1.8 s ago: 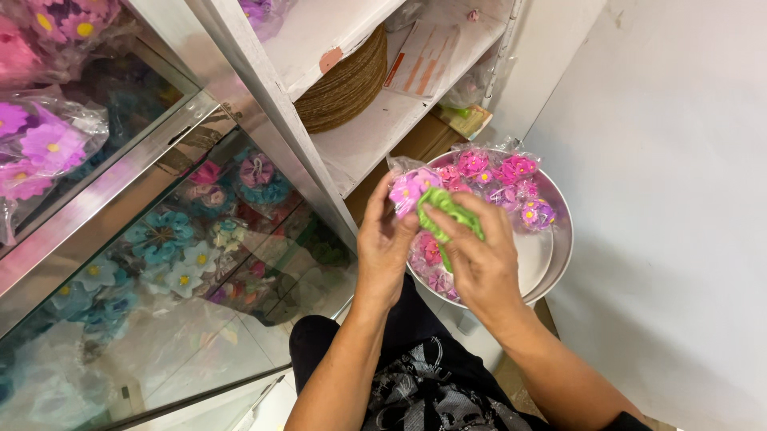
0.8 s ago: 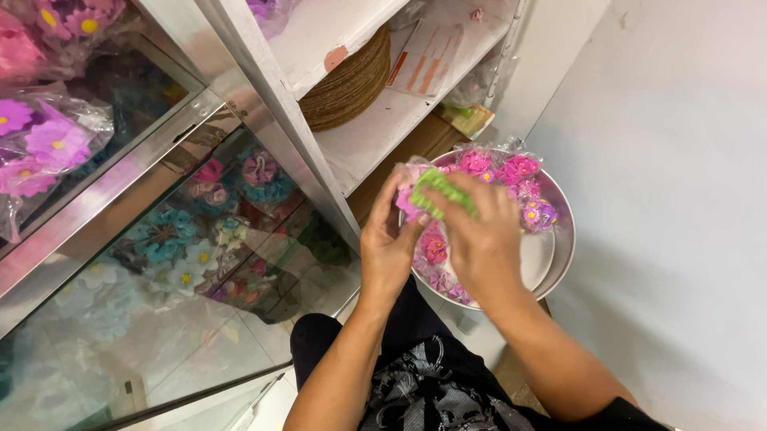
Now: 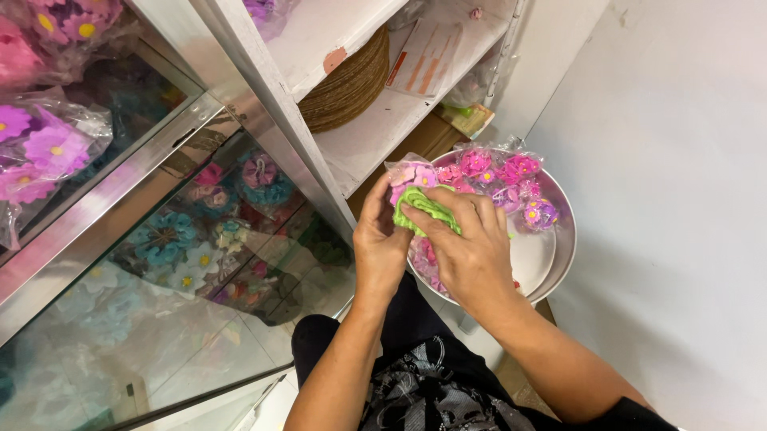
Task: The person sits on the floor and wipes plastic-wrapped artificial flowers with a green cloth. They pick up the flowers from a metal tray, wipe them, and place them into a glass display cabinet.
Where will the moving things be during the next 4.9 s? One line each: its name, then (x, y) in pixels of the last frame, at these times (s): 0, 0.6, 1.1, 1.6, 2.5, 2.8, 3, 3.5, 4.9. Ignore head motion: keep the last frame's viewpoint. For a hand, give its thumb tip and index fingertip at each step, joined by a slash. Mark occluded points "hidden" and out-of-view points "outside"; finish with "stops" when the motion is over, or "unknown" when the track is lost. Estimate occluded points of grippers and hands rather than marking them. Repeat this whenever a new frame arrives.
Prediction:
green cloth: (424, 212) (444, 170) (442, 168) (433, 186) (435, 218) (461, 199) (457, 196) (441, 212) (52, 205)
wrapped lilac and pink flower ball: (411, 183) (417, 205) (423, 208) (412, 213) (399, 192) (413, 204) (413, 201) (391, 191) outside
left hand: (425, 222)/(393, 180) (423, 236)/(398, 188) (420, 239)/(403, 185) (422, 236)/(399, 187) (392, 222)/(379, 197) (403, 227)/(392, 202) (406, 223)/(394, 203) (373, 217)/(377, 205) outside
right hand: (435, 228)/(410, 216) (454, 199)/(430, 181) (453, 195)/(431, 181) (444, 208)/(417, 199) (441, 237)/(417, 216) (457, 219)/(443, 193) (456, 220)/(441, 188) (439, 228)/(425, 206) outside

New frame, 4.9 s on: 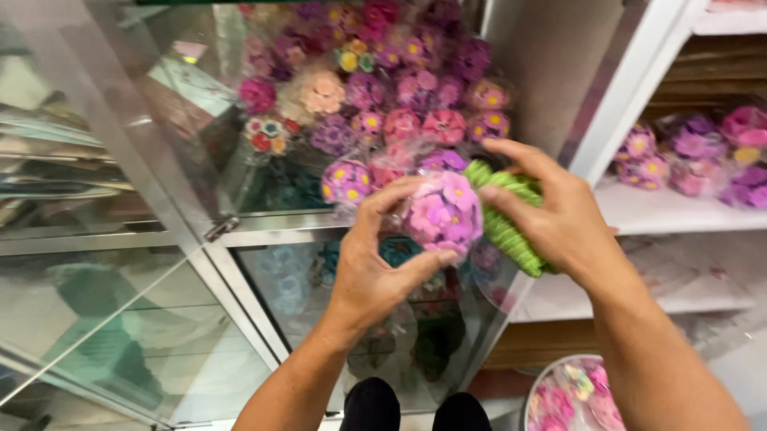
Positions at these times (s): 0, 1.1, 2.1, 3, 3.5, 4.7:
green cloth: (508, 215) (400, 181) (341, 84) (398, 89) (524, 204) (487, 109)
wrapped lilac and pink flower ball: (443, 213) (261, 52) hidden (278, 68) stops
wrapped purple flower ball with yellow centers: (346, 183) (334, 158) (303, 40) (319, 52) stops
wrapped bright pink flower: (388, 170) (388, 170) (388, 170) (388, 170) (388, 170) (426, 50)
violet flower ball in loose plastic: (443, 162) (443, 162) (443, 162) (443, 162) (443, 162) (485, 34)
left hand: (455, 261)/(415, 191) (265, 61)/(226, 68) (276, 79)/(264, 50) (340, 82)/(318, 51) (389, 186)/(379, 131) (435, 66)/(418, 44)
right hand: (483, 197)/(486, 153) (347, 174)/(356, 156) (318, 43)/(331, 26) (380, 45)/(384, 28) (459, 185)/(462, 144) (483, 61)/(502, 58)

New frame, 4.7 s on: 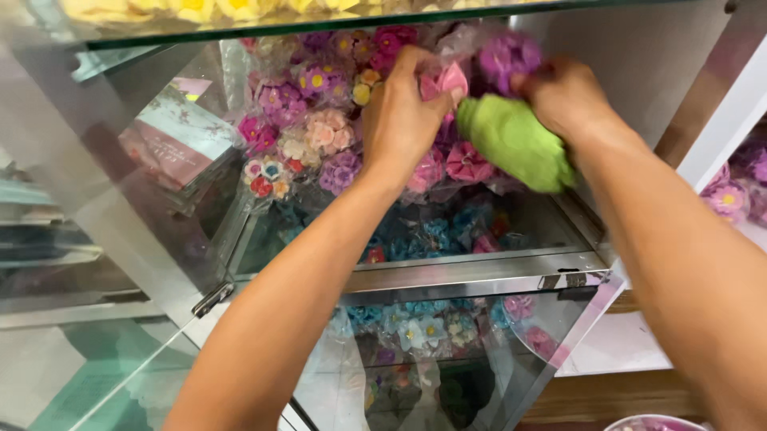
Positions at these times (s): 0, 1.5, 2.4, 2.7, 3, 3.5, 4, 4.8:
green cloth: (515, 141) (489, 95) (526, 164) (766, 303) outside outside outside outside
left hand: (457, 99)/(436, 76) (484, 32)/outside (523, 145)/(519, 154) (731, 308)/(714, 256) outside outside outside outside
right hand: (510, 88)/(530, 84) (480, 31)/(498, 4) (571, 97)/(547, 124) outside outside outside outside outside

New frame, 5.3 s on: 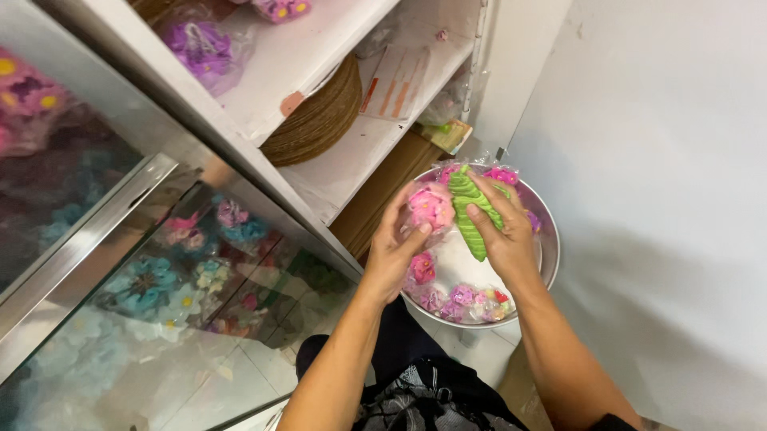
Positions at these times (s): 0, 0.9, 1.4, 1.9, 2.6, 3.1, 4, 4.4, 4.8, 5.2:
green cloth: (473, 211) (441, 221) (421, 248) (417, 238) (409, 234) (459, 249) (414, 249) (430, 213) (417, 236) (454, 220)
wrapped light pink flower ball: (430, 207) (382, 221) (364, 220) (378, 224) (366, 224) (370, 217) (366, 195) (381, 217) (374, 203) (387, 207)
left hand: (429, 229)/(405, 188) (384, 248)/(359, 209) (387, 252)/(345, 206) (381, 249)/(368, 207) (377, 245)/(357, 206) (369, 248)/(339, 196) (364, 231)/(343, 201) (399, 250)/(359, 204) (378, 233)/(348, 195) (373, 235)/(356, 198)
right hand: (469, 215)/(474, 184) (432, 224)/(441, 196) (415, 258)/(407, 235) (421, 254)/(399, 235) (411, 255)/(391, 238) (444, 264)/(443, 249) (412, 271)/(394, 253) (424, 229)/(411, 213) (412, 257)/(395, 242) (454, 225)/(461, 199)

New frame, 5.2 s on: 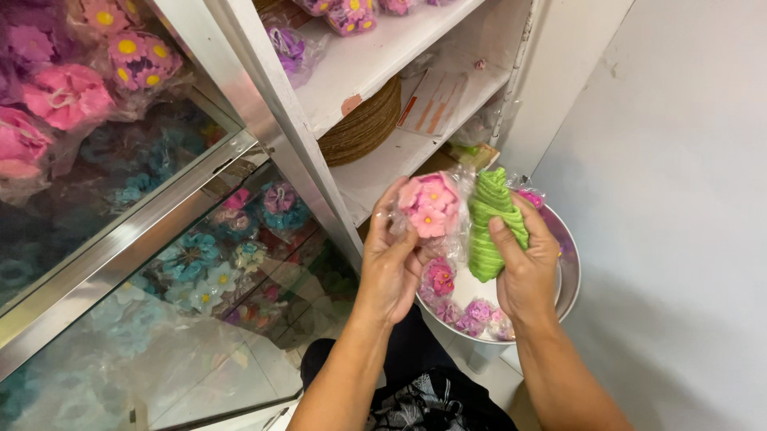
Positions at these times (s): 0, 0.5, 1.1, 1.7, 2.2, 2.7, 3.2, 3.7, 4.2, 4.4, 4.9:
green cloth: (493, 223) (500, 204) (482, 231) (487, 227) (456, 228) (464, 215) (494, 226) (495, 228) (482, 243) (496, 226) (489, 236)
wrapped light pink flower ball: (429, 205) (448, 207) (435, 222) (439, 216) (427, 204) (425, 208) (448, 225) (451, 220) (443, 220) (454, 234) (446, 233)
left hand: (414, 228)/(401, 194) (433, 237)/(419, 193) (440, 248)/(411, 199) (448, 243)/(419, 195) (438, 234)/(415, 188) (444, 238)/(420, 193) (461, 257)/(431, 207) (459, 246)/(430, 201) (455, 247)/(425, 205) (469, 263)/(442, 215) (458, 262)/(429, 219)
right hand: (492, 226)/(501, 203) (483, 218)/(489, 192) (475, 240)/(477, 216) (476, 237)/(480, 208) (451, 247)/(442, 221) (454, 240)/(446, 214) (485, 238)/(488, 210) (484, 243)/(495, 212) (464, 260)/(469, 236) (477, 245)/(481, 219) (475, 253)/(481, 221)

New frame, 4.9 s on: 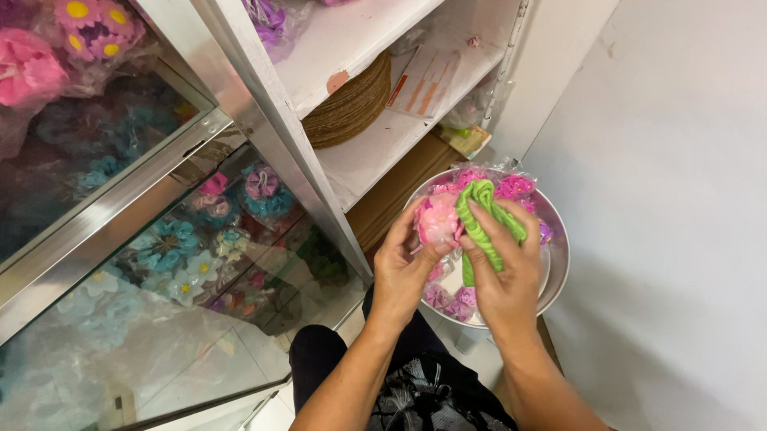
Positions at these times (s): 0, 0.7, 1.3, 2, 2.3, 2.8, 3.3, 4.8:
green cloth: (484, 224) (486, 235) (472, 238) (475, 239) (479, 235) (463, 239) (473, 230) (459, 241)
wrapped light pink flower ball: (439, 220) (447, 233) (432, 225) (440, 232) (444, 225) (421, 225) (437, 234) (427, 231)
left hand: (452, 250)/(422, 205) (452, 259)/(427, 213) (448, 253)/(424, 210) (428, 244)/(422, 210) (424, 240)/(416, 216) (431, 239)/(416, 207) (454, 262)/(425, 216) (431, 258)/(427, 216)
right hand: (469, 241)/(477, 208) (483, 237)/(484, 215) (454, 260)/(456, 236) (472, 239)/(469, 218) (470, 238)/(483, 214) (446, 262)/(446, 237) (470, 226)/(466, 205) (442, 267)/(442, 237)

